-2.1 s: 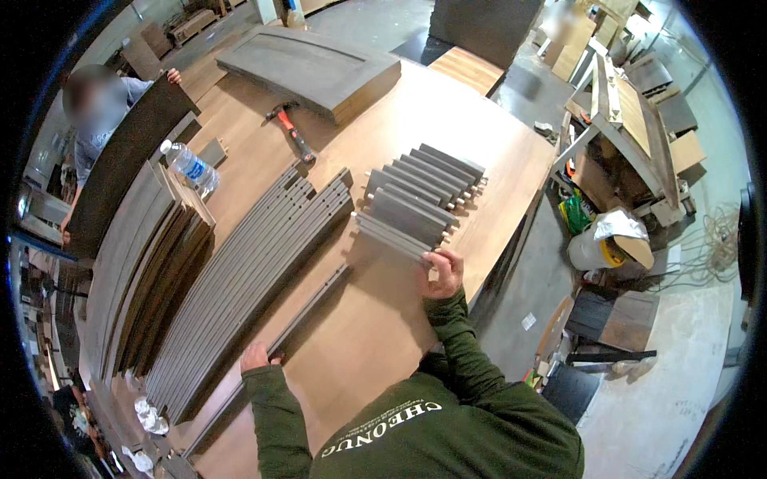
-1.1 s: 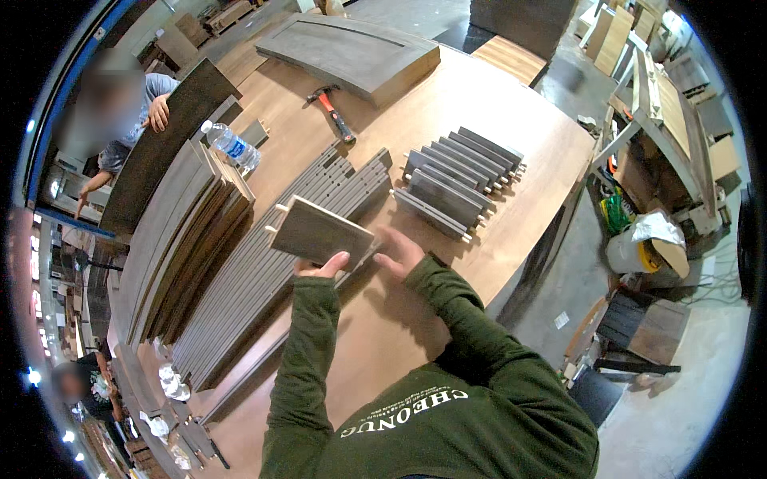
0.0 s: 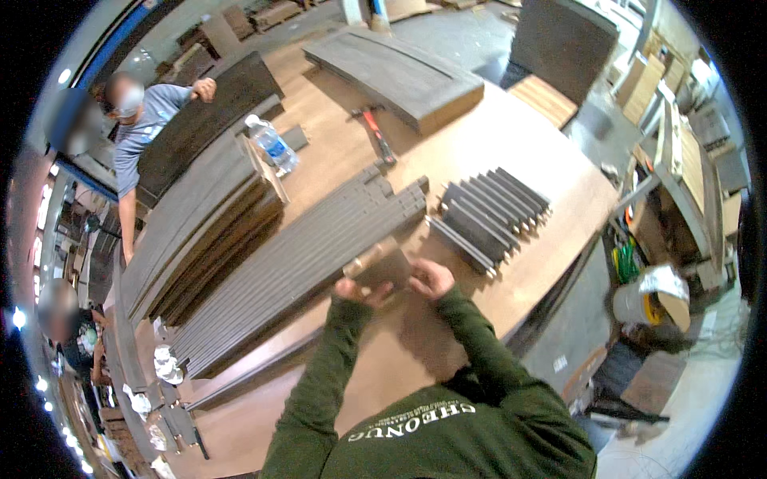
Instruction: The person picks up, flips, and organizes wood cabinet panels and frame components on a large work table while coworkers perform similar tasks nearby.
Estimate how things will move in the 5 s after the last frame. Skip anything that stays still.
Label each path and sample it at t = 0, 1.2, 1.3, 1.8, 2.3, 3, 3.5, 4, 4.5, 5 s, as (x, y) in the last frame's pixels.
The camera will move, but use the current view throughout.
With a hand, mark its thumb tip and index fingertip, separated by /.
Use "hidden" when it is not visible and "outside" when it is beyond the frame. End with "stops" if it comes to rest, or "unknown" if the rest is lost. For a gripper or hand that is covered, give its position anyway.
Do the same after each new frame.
short gray rail with dowels: (379, 268) (431, 266) (424, 277) (398, 265) (394, 249) (398, 275) (392, 278) (396, 269) (403, 266) (420, 242)
thin wide gray center panel: (183, 210) (159, 244) (158, 251) (152, 258) (202, 380) (269, 384) (258, 391) (267, 383) (230, 376) (230, 363)
left hand: (385, 281)/(373, 255) (206, 211)/(180, 217) (215, 227)/(187, 227) (171, 238)/(169, 227) (189, 376)/(193, 365) (248, 361)/(260, 354) (240, 359)/(251, 355) (248, 352)/(256, 350) (204, 369)/(178, 342) (201, 366)/(196, 358)
right hand: (408, 281)/(409, 263) (422, 279)/(424, 262) (415, 282)/(426, 259) (381, 282)/(397, 252) (384, 273)/(388, 244) (392, 282)/(392, 257) (392, 279)/(389, 257) (378, 258)/(390, 254) (393, 244)/(393, 239) (416, 227)/(413, 218)

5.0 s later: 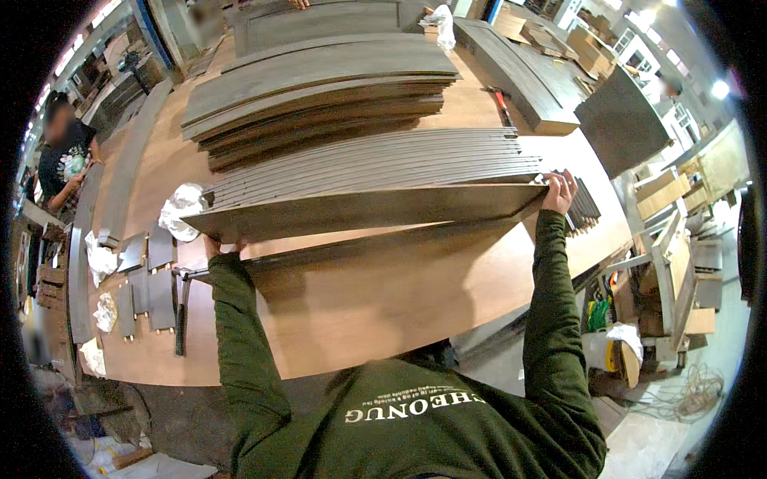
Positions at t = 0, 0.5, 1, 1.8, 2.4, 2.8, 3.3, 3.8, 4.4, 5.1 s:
short gray rail with dowels: (545, 192) (539, 190) (561, 192) (549, 191) (568, 190) (561, 190) (566, 194) (561, 186) (562, 192) (558, 212)
thin wide gray center panel: (360, 211) (365, 227) (345, 245) (342, 251) (355, 233) (343, 238) (342, 236) (334, 243) (343, 241) (438, 230)
short gray rail with dowels: (161, 299) (161, 299) (161, 299) (147, 339) (194, 259) (180, 269) (183, 253) (195, 269) (210, 279) hidden
long gray grooved frame rail: (369, 183) (369, 183) (369, 183) (369, 183) (369, 183) (369, 183) (369, 183) (369, 183) (369, 183) (381, 194)
left hand: (231, 228)/(216, 222) (224, 261)/(208, 250) (207, 286)/(202, 274) (147, 326)/(144, 319) (207, 261)/(189, 239) (183, 274)/(176, 250) (163, 255)/(180, 241) (172, 250)/(176, 254) (181, 261)/(181, 264) (283, 229)/(280, 219)
right hand: (551, 179)/(546, 175) (548, 176)/(543, 170) (575, 181)/(573, 169) (561, 188)/(568, 166) (579, 178)/(576, 169) (566, 179)/(573, 168) (577, 181)/(572, 175) (564, 175)/(564, 168) (567, 191)/(578, 175) (573, 194)/(577, 183)

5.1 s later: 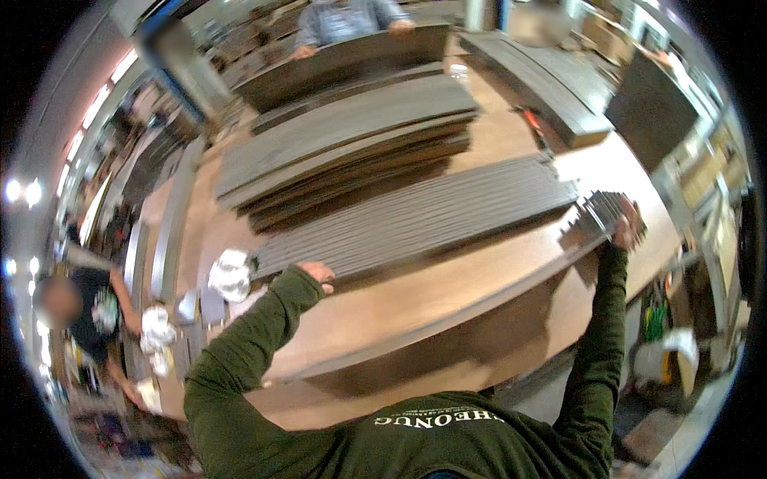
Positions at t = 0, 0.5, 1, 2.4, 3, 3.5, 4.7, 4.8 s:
short gray rail with dowels: (609, 234) (606, 226) (612, 219) (590, 213) (629, 244) (626, 259) (621, 263) (621, 263)
long gray grooved frame rail: (425, 243) (482, 245) (514, 221) (491, 198) (618, 285) (566, 271) (541, 272) (540, 273)
left hand: (330, 288)/(328, 278) (364, 308)/(373, 268) (329, 289)/(329, 246) (271, 347)/(254, 289) (305, 340)/(279, 326) (368, 385)/(326, 348) (344, 371)/(313, 333) (343, 370)/(314, 332)
right hand: (622, 212)/(625, 197) (620, 211)/(620, 194) (608, 201)/(624, 186) (602, 199)/(593, 210) (606, 227)/(632, 214) (602, 235)/(629, 219) (640, 196)/(638, 188) (640, 196)/(637, 189)

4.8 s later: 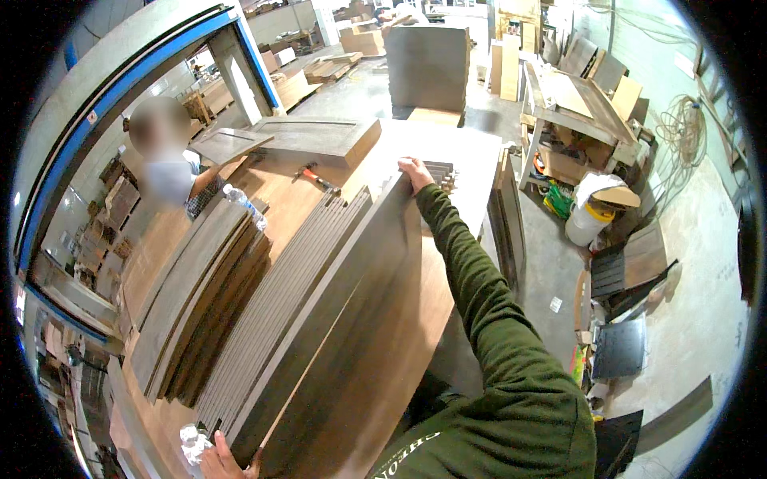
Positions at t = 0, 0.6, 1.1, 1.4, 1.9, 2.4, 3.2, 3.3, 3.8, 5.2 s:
long gray grooved frame rail: (345, 374) (345, 374) (345, 374) (345, 374) (345, 374) (345, 374) (345, 374) (345, 374) (345, 374) (354, 350)
thin wide gray center panel: (326, 357) (326, 357) (326, 357) (326, 357) (326, 357) (326, 357) (326, 357) (326, 357) (326, 357) (347, 315)
short gray rail with dowels: hidden hidden (240, 478) outside outside outside outside outside outside (249, 472)
long gray grooved frame rail: (321, 299) (289, 389) (234, 414) (245, 418) (240, 420) (248, 422) (263, 419) (261, 417) (283, 383) (326, 290)
left hand: (260, 449)/(220, 432) (250, 465)/(197, 462) (237, 469)/outside (239, 472)/outside (240, 472)/outside (240, 473)/outside (183, 451)/(155, 452) (186, 457)/(158, 453) (275, 423)/(251, 405) (303, 380)/(268, 366)
right hand: (398, 160)/(398, 155) (355, 225)/(355, 207) (274, 388)/(262, 357) (279, 389)/(266, 359) (277, 386)/(267, 359) (283, 384)/(270, 360) (295, 392)/(267, 370) (305, 375)/(279, 356) (320, 346)/(298, 328) (335, 115)/(339, 115)

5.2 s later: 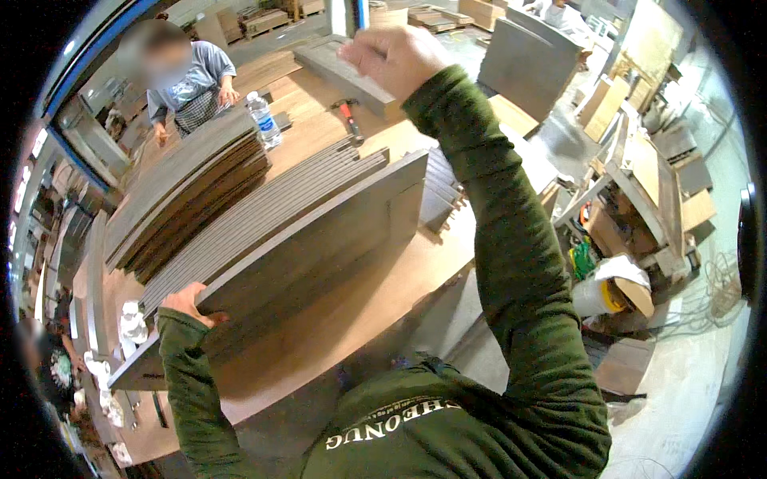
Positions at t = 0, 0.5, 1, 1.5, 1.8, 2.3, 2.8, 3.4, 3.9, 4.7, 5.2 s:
short gray rail with dowels: (407, 213) (401, 227) (436, 263) (441, 262) (433, 229) (353, 280) (361, 268) (376, 267) (322, 277) (335, 270) (358, 286)
long gray grooved frame rail: (306, 299) (297, 303) (300, 312) (315, 291) (243, 209) (264, 276) (270, 284) (279, 291) (279, 294) (230, 327) (300, 393)
thin wide gray center panel: (297, 273) (291, 288) (335, 347) (348, 333) (289, 283) (273, 302) (280, 308) (283, 310) (285, 313) (226, 343) (267, 364)
short gray rail with dowels: (146, 374) (157, 386) (218, 416) (211, 411) (187, 403) (146, 387) hidden hidden hidden hidden (122, 394)
long gray grooved frame rail: (282, 243) (283, 273) (370, 375) (376, 374) (329, 353) (275, 327) (280, 329) (280, 332) (275, 330) (241, 338) (222, 343)
left hand: (220, 319)/(197, 292) (221, 345)/(208, 313) (350, 409)/(323, 382) (281, 347)/(257, 321) (188, 347)/(141, 313) (210, 339)/(170, 332) (217, 340)/(191, 324) (231, 342)/(208, 315) (246, 324)/(223, 296) (134, 313)/(137, 306) (185, 335)/(186, 306)
right hand: (341, 68)/(353, 69) (414, 186)/(417, 190) (441, 333)/(422, 337) (416, 339)/(411, 353) (373, 314)/(362, 317) (419, 260)/(430, 242) (383, 237)/(393, 204) (405, 236)/(415, 206) (327, 245)/(359, 186) (304, 287)/(311, 268) (301, 358)/(296, 346)

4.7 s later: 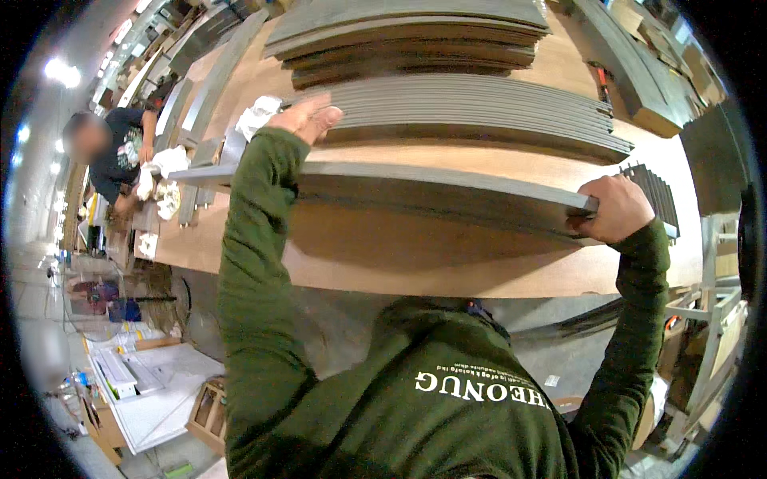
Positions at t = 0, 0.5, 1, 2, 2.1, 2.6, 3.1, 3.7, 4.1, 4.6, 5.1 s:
short gray rail with dowels: (582, 224) (607, 255) (607, 263) (627, 207) (605, 243) (642, 223) (586, 220) (596, 221) (583, 255) (570, 281) (571, 276)
long gray grooved frame rail: (383, 182) (426, 279) (429, 291) (516, 84) (517, 189) (528, 120) (525, 146) (519, 154) (455, 234) (446, 317) (431, 312)
thin wide gray center panel: (383, 199) (430, 242) (441, 251) (514, 166) (516, 224) (536, 184) (510, 195) (516, 199) (466, 227) (459, 263) (450, 259)
short gray rail with dowels: hidden (224, 205) hidden hidden (331, 189) (304, 168) hidden hidden hidden (263, 233) (257, 229)
long gray grooved frame rail: (466, 221) (433, 209) (451, 217) (516, 214) (508, 249) (531, 231) (493, 232) (507, 231) (472, 216) (463, 208) (457, 200)
left hand: (324, 102)/(320, 97) (391, 171)/(400, 137) (322, 279)/(395, 201) (400, 154)/(412, 103) (459, 193)/(449, 151) (493, 160)/(491, 101) (513, 187)/(521, 140) (499, 186)/(521, 149) (383, 228)/(410, 215) (421, 255)/(430, 227) (405, 210)/(396, 173)
right hand: (575, 225)/(590, 213) (532, 291)/(530, 274) (535, 303)/(531, 284) (694, 233)/(693, 196) (688, 253)/(684, 220) (623, 218)/(635, 198) (571, 217)/(586, 215) (584, 208)/(587, 204) (589, 283)/(586, 261) (496, 323)/(487, 310) (486, 312)/(475, 306)

